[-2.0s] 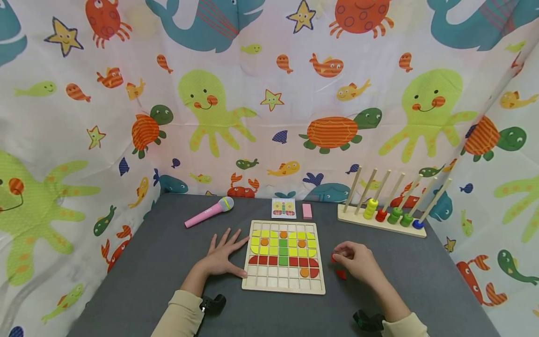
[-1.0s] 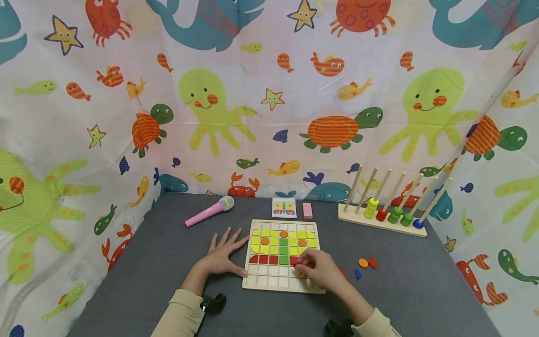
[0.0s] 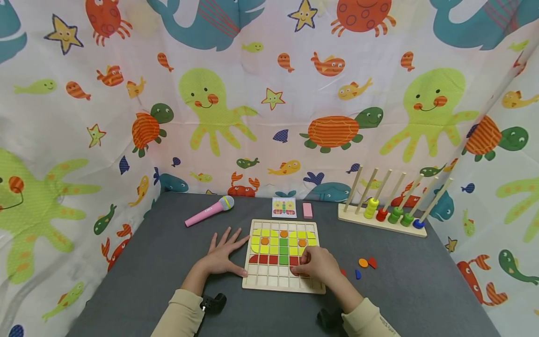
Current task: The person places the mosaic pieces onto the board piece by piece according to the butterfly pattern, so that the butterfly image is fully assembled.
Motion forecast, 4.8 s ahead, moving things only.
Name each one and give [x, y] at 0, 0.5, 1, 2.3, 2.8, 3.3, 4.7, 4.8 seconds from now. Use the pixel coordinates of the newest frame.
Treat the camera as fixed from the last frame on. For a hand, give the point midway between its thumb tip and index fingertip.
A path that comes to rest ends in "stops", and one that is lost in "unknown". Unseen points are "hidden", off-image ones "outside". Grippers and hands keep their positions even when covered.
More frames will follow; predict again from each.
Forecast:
blue semicircle mosaic piece: [358, 273] [358, 275] [358, 276] [286, 269] stops
right hand: [299, 265] [321, 258] [358, 271] [288, 262] [285, 266] [286, 265] [371, 256] [374, 258]

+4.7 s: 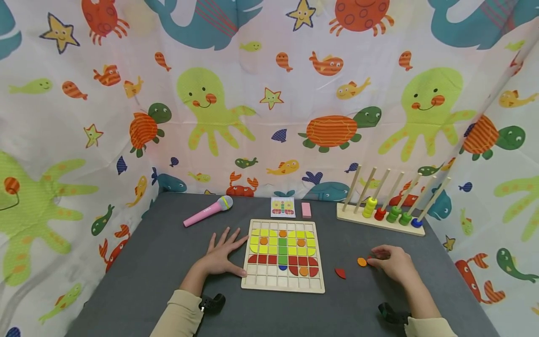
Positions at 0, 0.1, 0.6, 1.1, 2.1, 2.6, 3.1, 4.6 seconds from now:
red quarter-circle mosaic piece: [371, 259] [370, 261] [368, 262] [368, 260] [278, 263] [272, 269] stops
orange round mosaic piece: [361, 262] [361, 262] [361, 262] [361, 262] [361, 262] [361, 262] [361, 262] [345, 254]
right hand: [370, 254] [373, 257] [372, 260] [365, 260] [280, 258] [272, 266] [282, 252] [344, 256]

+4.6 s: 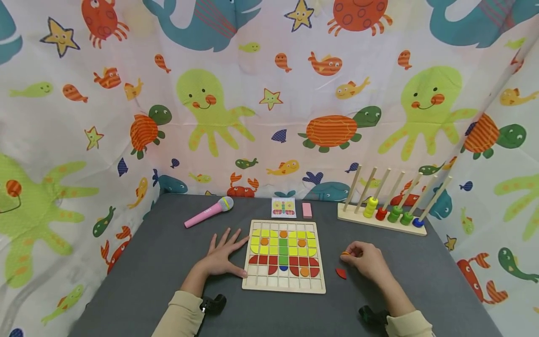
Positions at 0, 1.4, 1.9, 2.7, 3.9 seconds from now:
orange round mosaic piece: [345, 254] [263, 270] [263, 269] [263, 269] hidden
red quarter-circle mosaic piece: [341, 273] [341, 273] [339, 270] [336, 264] [252, 269]
right hand: [345, 256] [266, 260] [306, 257] [337, 265] [253, 265]

